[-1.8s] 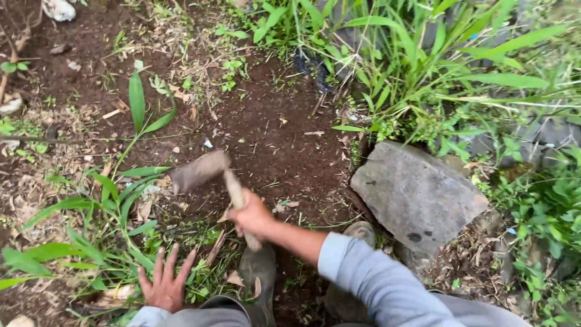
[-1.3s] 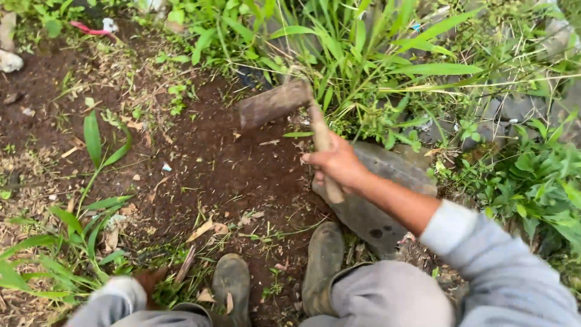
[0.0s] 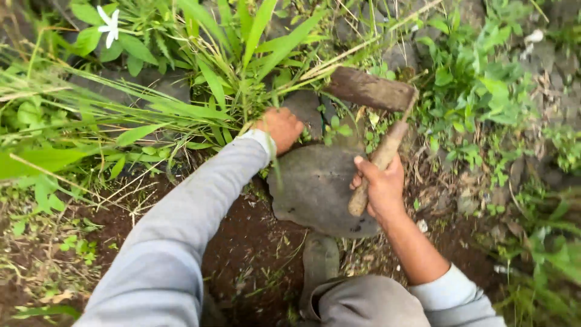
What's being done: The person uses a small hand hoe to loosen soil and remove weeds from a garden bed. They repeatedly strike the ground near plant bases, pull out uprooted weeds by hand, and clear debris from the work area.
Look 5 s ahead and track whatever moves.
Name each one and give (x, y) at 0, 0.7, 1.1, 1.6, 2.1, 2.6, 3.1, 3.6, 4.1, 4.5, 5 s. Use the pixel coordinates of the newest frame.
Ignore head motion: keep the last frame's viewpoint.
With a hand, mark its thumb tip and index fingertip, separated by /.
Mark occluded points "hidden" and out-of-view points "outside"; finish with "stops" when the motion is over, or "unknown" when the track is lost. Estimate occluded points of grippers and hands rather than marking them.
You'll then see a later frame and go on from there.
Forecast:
small hand hoe with wooden handle: (398, 129) (321, 145) (349, 148) (339, 155) (310, 157) (320, 156) (319, 159) (303, 168) (302, 177) (295, 174) (315, 163)
left hand: (291, 132)/(292, 130) (250, 164)/(244, 152) (284, 159)/(296, 137) (254, 151)/(265, 152) (256, 162)/(252, 161) (259, 165)/(255, 167) (236, 185)/(231, 189) (240, 194)/(239, 157) (243, 176)/(237, 173) (239, 180)/(234, 177) (235, 186)/(235, 183)
right hand: (360, 158)/(374, 153) (302, 186)/(317, 178) (325, 190)/(345, 184) (320, 191)/(336, 189) (305, 196)/(321, 187) (304, 192)/(319, 187) (302, 197)/(318, 192) (291, 210)/(307, 199) (291, 210)/(304, 204) (287, 220)/(300, 205) (292, 206)/(307, 194)

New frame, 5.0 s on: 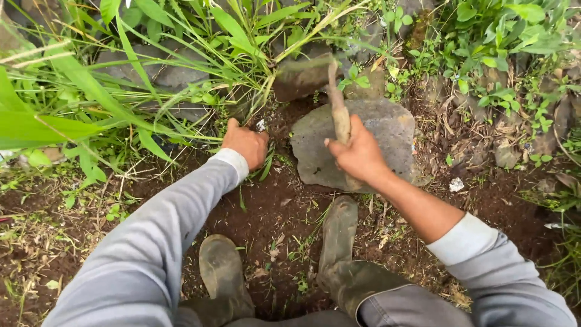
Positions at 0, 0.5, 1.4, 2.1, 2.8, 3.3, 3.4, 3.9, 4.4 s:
small hand hoe with wooden handle: (337, 102) (315, 125) (321, 102) (314, 107) (327, 93) (316, 114) (331, 103) (348, 77) (323, 79)
bunch of long green grass: (195, 65) (195, 65) (195, 65) (195, 65) (195, 65) (195, 65) (195, 65) (171, 72) (148, 111)
left hand: (259, 145)/(259, 145) (267, 162)/(258, 165) (272, 150)/(270, 146) (237, 143)/(230, 135) (257, 133)/(258, 132) (228, 135)/(224, 135) (239, 129)/(236, 130) (261, 92)/(268, 80) (271, 106)/(261, 107)
right hand: (318, 150)/(332, 138) (315, 161)/(321, 151) (320, 144)/(327, 135) (317, 146)/(326, 135) (326, 139)/(333, 128) (321, 154)/(327, 145) (329, 143)/(337, 136) (331, 116)/(344, 111) (313, 126)/(331, 117)

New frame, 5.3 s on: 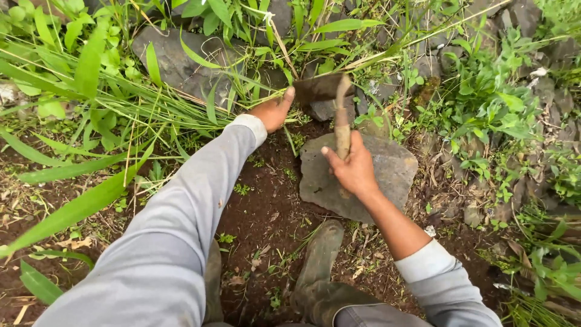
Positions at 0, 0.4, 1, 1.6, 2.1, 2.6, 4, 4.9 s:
small hand hoe with wooden handle: (341, 113) (335, 111) (330, 129) (354, 119) (336, 129) (360, 103) (366, 112) (351, 123)
bunch of long green grass: (172, 109) (164, 106) (168, 105) (169, 108) (176, 109) (172, 104) (180, 113) (152, 107)
left hand: (290, 83)/(283, 103) (286, 82)/(284, 102) (288, 85)/(281, 101) (289, 88)/(284, 103) (290, 91)/(284, 106) (293, 95)/(283, 108) (283, 108)/(271, 123) (233, 142)/(241, 136)
right hand: (321, 151)/(337, 145) (318, 150)/(335, 145) (315, 155)/(330, 150) (323, 149)/(338, 144) (310, 161)/(326, 156) (329, 143)/(343, 135) (332, 148)/(342, 142) (319, 155)/(331, 152)

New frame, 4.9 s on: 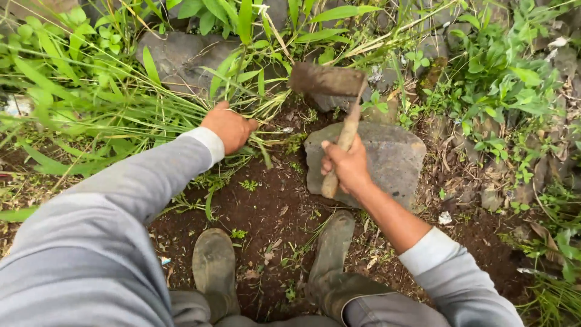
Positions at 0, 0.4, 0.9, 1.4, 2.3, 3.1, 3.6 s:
small hand hoe with wooden handle: (353, 112) (363, 111) (340, 115) (331, 129) (295, 147) (292, 150) (278, 138)
bunch of long green grass: (159, 111) (168, 119) (154, 151) (154, 160) (151, 182) (205, 185) (205, 185)
left hand: (238, 140)/(246, 133) (258, 140)/(258, 140) (226, 182)/(232, 177) (221, 183)/(223, 169) (205, 193)/(213, 172) (203, 134)/(201, 85) (188, 123)/(176, 120)
right hand: (323, 146)/(335, 142) (326, 143)/(338, 140) (313, 154)/(325, 149) (308, 166)/(318, 161) (282, 182)/(291, 173) (279, 172)/(287, 171) (262, 153)/(275, 153)

